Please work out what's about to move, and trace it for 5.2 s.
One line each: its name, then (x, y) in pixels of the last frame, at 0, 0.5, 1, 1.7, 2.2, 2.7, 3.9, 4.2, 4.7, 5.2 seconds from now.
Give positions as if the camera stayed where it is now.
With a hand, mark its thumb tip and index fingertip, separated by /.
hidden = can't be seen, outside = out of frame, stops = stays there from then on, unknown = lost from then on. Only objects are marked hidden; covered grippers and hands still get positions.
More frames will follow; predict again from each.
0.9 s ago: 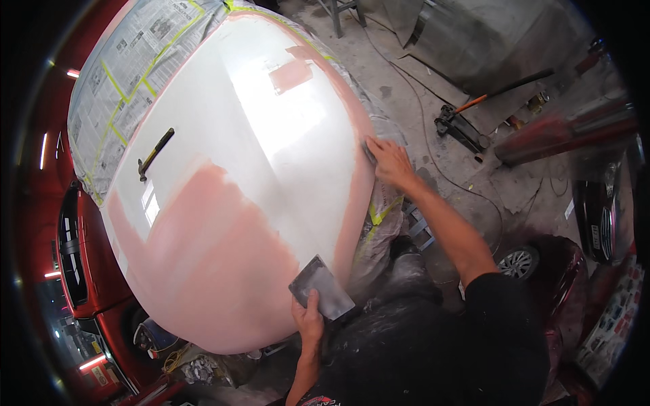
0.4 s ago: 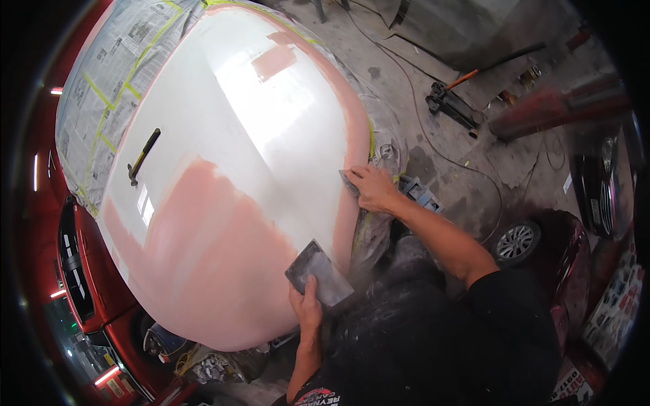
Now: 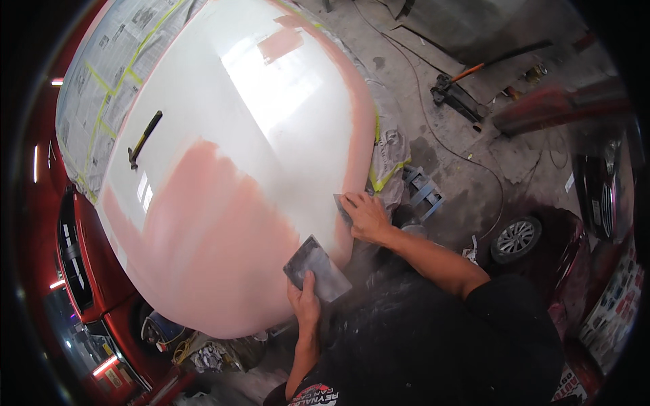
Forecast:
large metal putty spreader: (317, 269) (311, 276) (307, 265) (312, 269) (311, 278) (319, 295) (342, 251) (364, 247) (348, 158) (399, 136)
gray metal putty spreader: (343, 208) (341, 245) (362, 120) (343, 213) (340, 257) (381, 117) (382, 285) (422, 213) (402, 207) (460, 168)
left hand: (308, 271)/(304, 260) (299, 274)/(293, 263) (292, 266)/(285, 249) (300, 265)/(294, 247) (298, 277)/(292, 260) (306, 296)/(299, 281) (338, 249)/(336, 234) (358, 244)/(350, 221) (356, 180)/(327, 148) (419, 163)/(403, 148)
right hand: (357, 224)/(343, 199) (354, 269)/(331, 246) (377, 136)/(356, 114) (353, 222)/(340, 202) (360, 277)/(338, 263) (388, 129)/(376, 104) (399, 279)/(374, 280) (437, 221)/(409, 219) (401, 223)/(379, 187) (449, 170)/(432, 121)

